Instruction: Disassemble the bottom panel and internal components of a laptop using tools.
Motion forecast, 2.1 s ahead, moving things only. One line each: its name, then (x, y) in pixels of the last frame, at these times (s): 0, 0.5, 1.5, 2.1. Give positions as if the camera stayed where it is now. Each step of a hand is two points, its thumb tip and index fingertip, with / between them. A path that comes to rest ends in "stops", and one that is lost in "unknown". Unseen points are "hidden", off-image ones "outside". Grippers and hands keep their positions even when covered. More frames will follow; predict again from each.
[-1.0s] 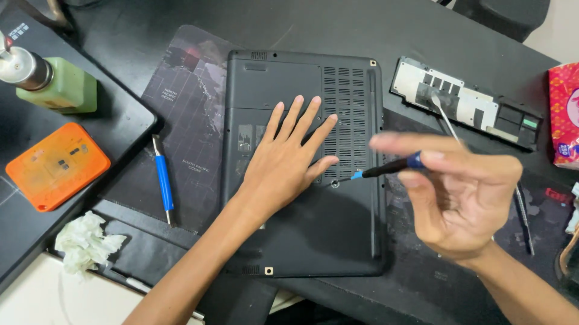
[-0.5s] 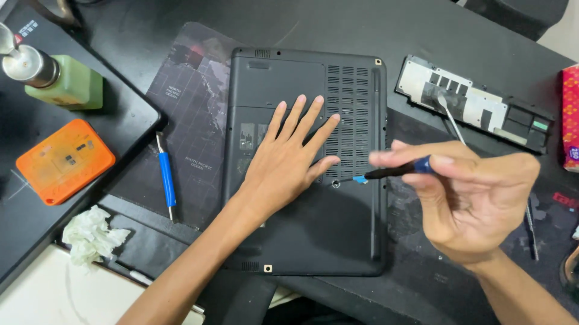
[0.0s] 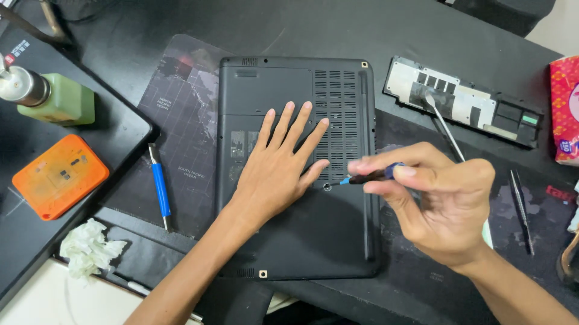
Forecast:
black screwdriver with blue cap and blue tape: (366, 178) (421, 146) (417, 196) (417, 196)
left hand: (326, 164)/(324, 119) (326, 161)/(326, 116) (235, 183)/(206, 150) (255, 165)/(247, 131)
right hand: (377, 194)/(394, 173) (408, 159)/(471, 130) (357, 247)/(372, 205) (358, 248)/(378, 210)

